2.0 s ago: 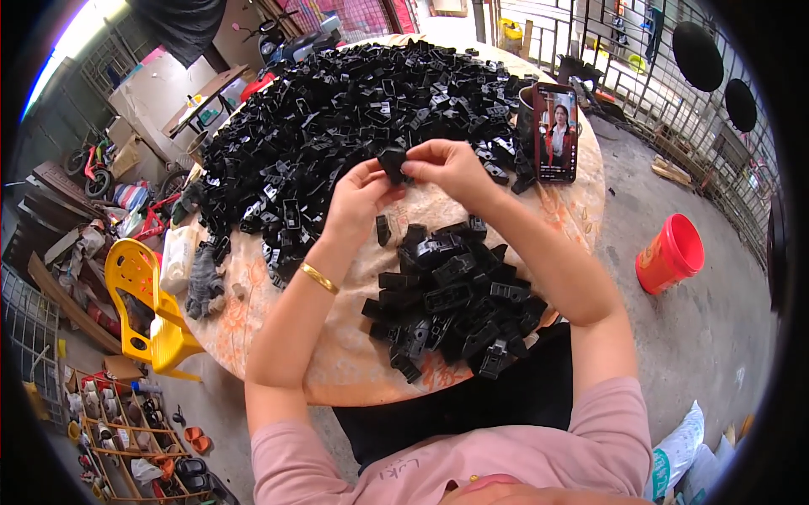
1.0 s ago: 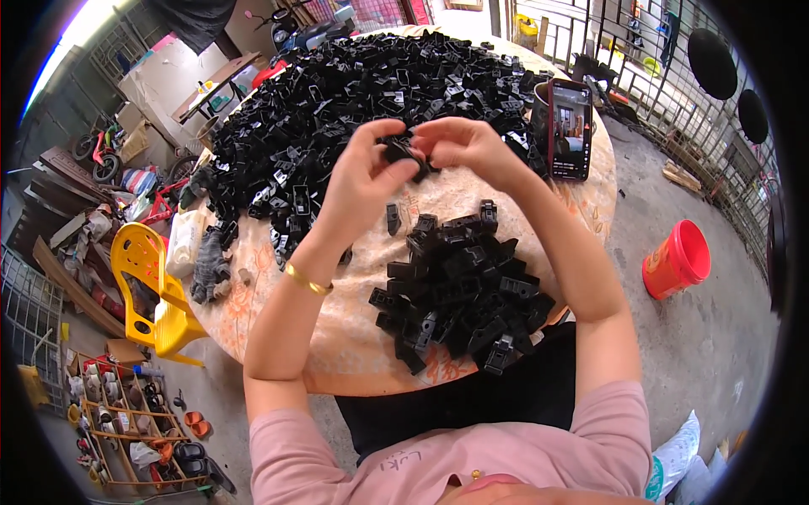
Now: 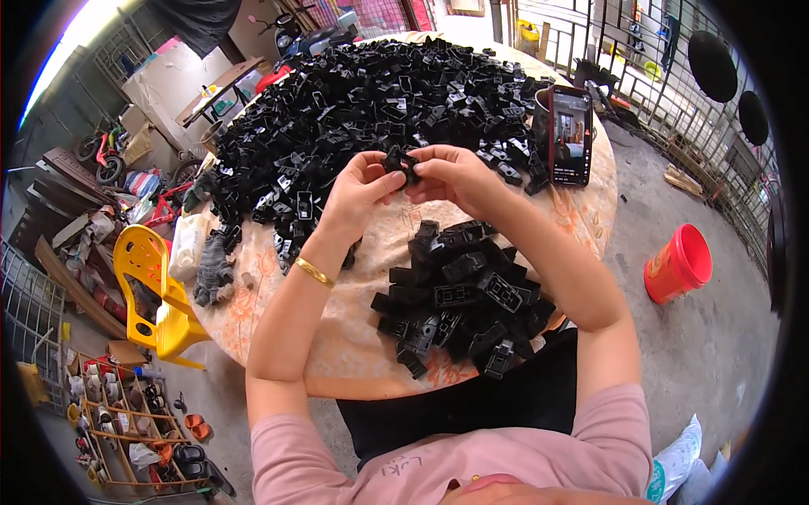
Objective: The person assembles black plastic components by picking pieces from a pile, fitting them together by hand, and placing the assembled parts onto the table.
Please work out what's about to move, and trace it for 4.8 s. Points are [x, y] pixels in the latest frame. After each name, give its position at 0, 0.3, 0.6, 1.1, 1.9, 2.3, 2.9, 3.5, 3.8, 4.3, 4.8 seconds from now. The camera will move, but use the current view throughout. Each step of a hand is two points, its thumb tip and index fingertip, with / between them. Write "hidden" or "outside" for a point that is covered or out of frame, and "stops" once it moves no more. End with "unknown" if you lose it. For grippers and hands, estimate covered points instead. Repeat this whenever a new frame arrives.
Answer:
heap of assembled black plastic parts: [460, 300] [460, 300] [460, 300] [460, 300] [498, 347] [511, 372] hidden hidden hidden hidden hidden
black plastic clip: [399, 164] [399, 164] [398, 167] [489, 221] hidden hidden hidden hidden hidden hidden hidden
left hand: [398, 172]/[389, 157] [406, 177]/[388, 154] [396, 161]/[393, 148] [404, 177]/[410, 171] [506, 336]/[498, 295] [523, 444]/[544, 399] [319, 251]/[275, 199] [427, 220]/[383, 169] [415, 211]/[410, 184] [410, 196]/[400, 186] [406, 197]/[399, 177]
right hand: [419, 164]/[406, 160] [423, 163]/[413, 164] [409, 172]/[411, 168] [429, 178]/[423, 187] [515, 347]/[503, 306] [534, 390]/[526, 376] [468, 127]/[484, 100] [414, 126]/[411, 117] [435, 132]/[423, 124] [433, 166]/[418, 153] [415, 190]/[410, 170]

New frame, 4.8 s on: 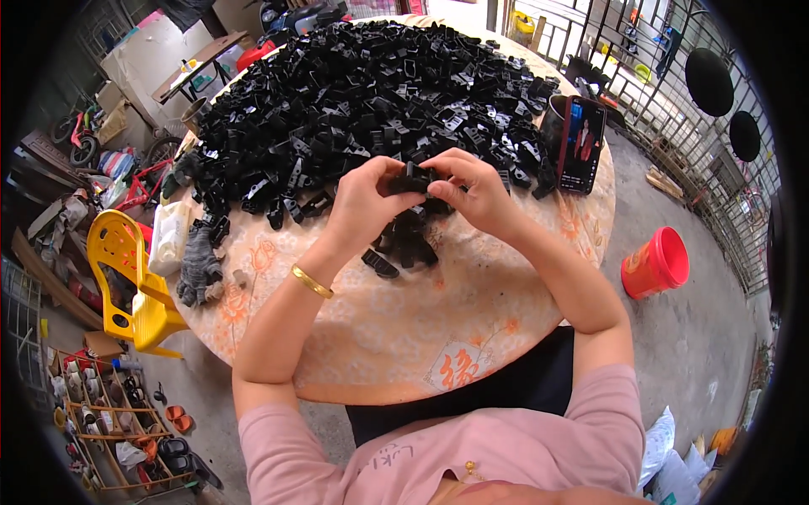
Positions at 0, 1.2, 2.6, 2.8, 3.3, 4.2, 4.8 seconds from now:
black plastic clip: [410, 181] [417, 179] [436, 295] stops
black plastic clip: hidden hidden [423, 177] [426, 177] [428, 173] [461, 265] [463, 344]
left hand: [415, 194]/[408, 172] [421, 189]/[416, 163] [400, 165]/[408, 157] [396, 168]/[406, 155] [414, 186]/[399, 138] [462, 275]/[469, 227] [396, 215]/[395, 188]
right hand: [428, 189]/[422, 166] [434, 197]/[433, 168] [427, 201]/[421, 168] [441, 192]/[423, 177] [432, 186]/[430, 153] [424, 205]/[417, 180] [434, 175]/[417, 165]

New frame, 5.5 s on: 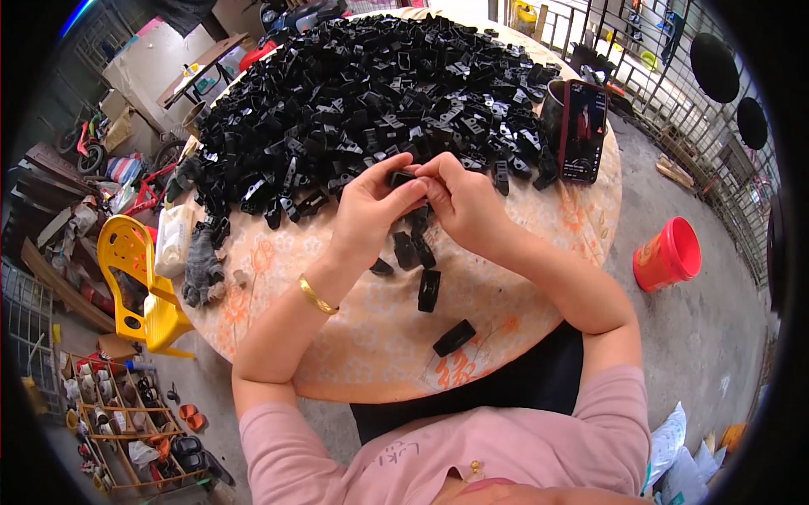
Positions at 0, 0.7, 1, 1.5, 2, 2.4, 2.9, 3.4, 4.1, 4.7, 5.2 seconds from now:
black plastic clip: [403, 181] [466, 288] stops
black plastic clip: hidden hidden [398, 233] [395, 195] [393, 230] [397, 216] [408, 217] [437, 325] stops
black plastic clip: hidden hidden hidden hidden hidden hidden hidden hidden [389, 192] [410, 202] [379, 273]
left hand: [414, 179]/[413, 155] [392, 294]/[410, 254] [378, 249]/[384, 231] [386, 196]/[399, 182] [389, 218]/[419, 209] [413, 220]/[419, 213] [399, 205]/[418, 215] [429, 258]/[423, 244] [399, 205]/[387, 189] [399, 204]/[399, 184] [391, 278]/[390, 258]
right hand: [427, 175]/[425, 171] [430, 255]/[427, 227] [412, 227]/[399, 203] [424, 200]/[406, 185] [421, 219]/[397, 210] [418, 223]/[395, 178] [411, 229]/[389, 184] [422, 210]/[400, 177] [412, 206]/[397, 177] [409, 220]/[400, 175] [428, 168]/[423, 150]

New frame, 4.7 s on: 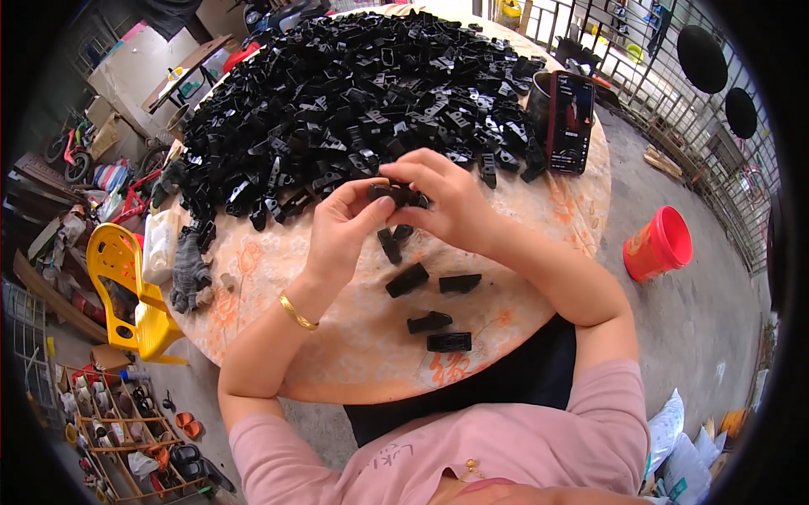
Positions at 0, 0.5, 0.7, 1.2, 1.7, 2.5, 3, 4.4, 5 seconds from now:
black plastic clip: [397, 196] [371, 270] [377, 283] stops
black plastic clip: hidden hidden hidden [390, 182] [379, 190] [376, 197] [410, 286] [413, 292] [413, 292]
black plastic clip: hidden hidden hidden hidden hidden hidden hidden [386, 206] [400, 215]
left hand: [386, 199]/[386, 180] [381, 275]/[379, 255] [385, 258]/[384, 234] [389, 208]/[376, 201] [376, 203]/[377, 173] [388, 204]/[380, 167] [410, 268]/[415, 269] [388, 219]/[382, 182] [397, 231]/[404, 190]
right hand: [397, 215]/[387, 170] [415, 163]/[409, 145] [401, 185]/[386, 155] [409, 192]/[396, 166] [397, 202]/[385, 173] [397, 221]/[385, 191] [470, 151]/[489, 135] [406, 219]/[398, 193] [420, 160]/[410, 164]

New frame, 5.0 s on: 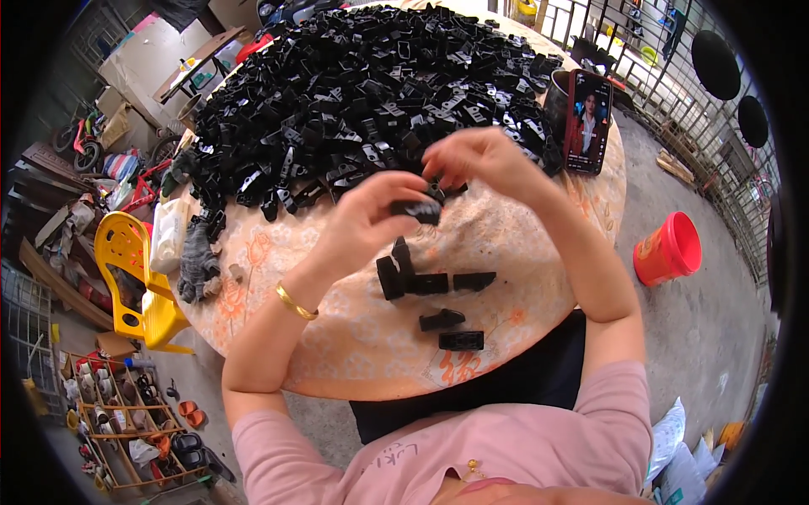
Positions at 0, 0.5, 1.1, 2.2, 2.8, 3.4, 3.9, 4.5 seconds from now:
black plastic clip: [416, 210] [449, 269] stops
black plastic clip: hidden hidden [414, 166] [404, 176] [457, 293] stops
black plastic clip: hidden hidden hidden hidden [448, 203] [412, 160] [418, 161] [422, 179]
left hand: [413, 226]/[422, 184] [433, 209]/[445, 184] [410, 171]/[413, 152] [407, 186]/[402, 145] [441, 208]/[448, 190] [408, 170]/[412, 147] [407, 170]/[411, 153] [387, 163]/[406, 160]
right hand: [438, 154]/[428, 158] [483, 127]/[475, 103] [432, 157]/[427, 157] [424, 165]/[415, 170] [441, 140]/[436, 115] [442, 125]/[439, 96] [436, 175]/[421, 134] [438, 184]/[421, 161]

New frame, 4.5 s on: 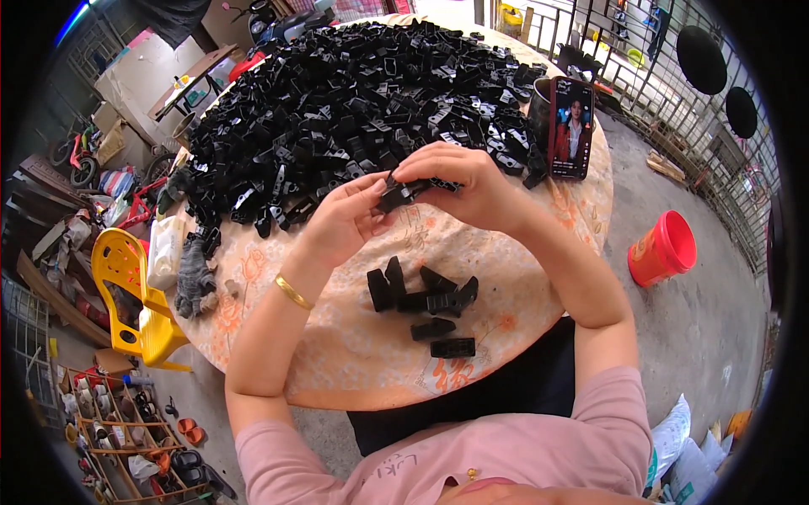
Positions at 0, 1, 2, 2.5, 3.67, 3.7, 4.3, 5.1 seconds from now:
black plastic clip: [402, 193] [439, 279] [460, 322] stops
black plastic clip: hidden hidden [411, 171] [413, 162] [463, 265] stops
black plastic clip: hidden hidden hidden hidden [426, 156] [422, 162] [411, 182] [413, 161]
left hand: [372, 180]/[390, 175] [435, 287]/[450, 263] [386, 174]/[394, 160] [392, 169]/[398, 156] [407, 173]/[399, 159] [407, 173]/[398, 160] [410, 179]/[409, 164] [418, 176]/[409, 143]
right hand: [421, 198]/[403, 176] [443, 148]/[441, 143] [417, 186]/[409, 161] [423, 173]/[419, 148] [452, 155]/[440, 139] [444, 164]/[429, 149] [430, 198]/[408, 155] [432, 160]/[417, 137]

